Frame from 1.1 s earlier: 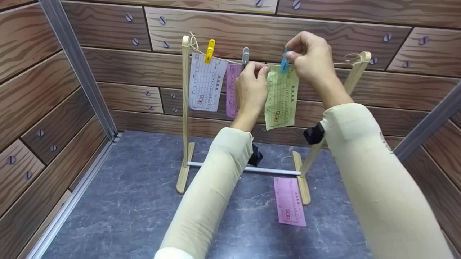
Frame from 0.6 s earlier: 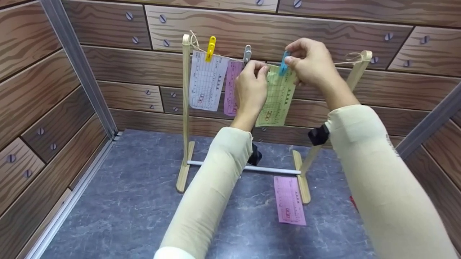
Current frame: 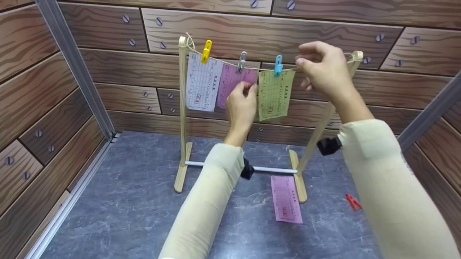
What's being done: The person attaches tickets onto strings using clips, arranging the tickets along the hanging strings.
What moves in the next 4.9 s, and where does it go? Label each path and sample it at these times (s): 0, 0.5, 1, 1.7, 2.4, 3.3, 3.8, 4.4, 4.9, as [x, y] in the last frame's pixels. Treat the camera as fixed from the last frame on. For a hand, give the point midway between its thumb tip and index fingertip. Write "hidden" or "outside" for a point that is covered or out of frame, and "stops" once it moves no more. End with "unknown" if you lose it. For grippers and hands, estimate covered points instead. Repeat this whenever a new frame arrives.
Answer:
red clothespin: [353, 202] [353, 202] [353, 202] [353, 202] [355, 201] [356, 203] [357, 205] [356, 207] [366, 192]
left hand: [261, 91] [252, 122] [245, 148] [260, 178] [275, 179] [276, 181] [275, 183] [275, 184] [272, 181]
right hand: [302, 62] [324, 84] [360, 132] [369, 202] [361, 209] [361, 211] [361, 212] [361, 212] [365, 194]

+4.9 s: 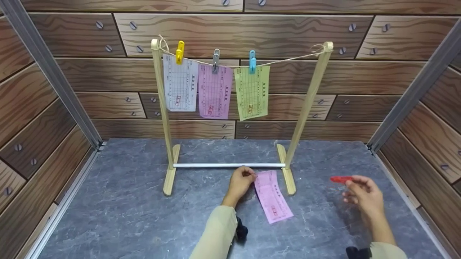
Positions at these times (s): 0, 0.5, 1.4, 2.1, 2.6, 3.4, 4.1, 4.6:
pink paper ticket: [272, 196] [263, 178] [275, 140] [282, 119] [288, 101] [289, 91] stops
red clothespin: [342, 179] [339, 159] [331, 132] [322, 100] [310, 80] [305, 43] [292, 49] [290, 57]
left hand: [261, 177] [262, 159] [271, 119] [276, 98] [278, 80] [279, 72] stops
right hand: [350, 182] [349, 161] [338, 130] [329, 100] [319, 81] [315, 44] [301, 49] [298, 55]

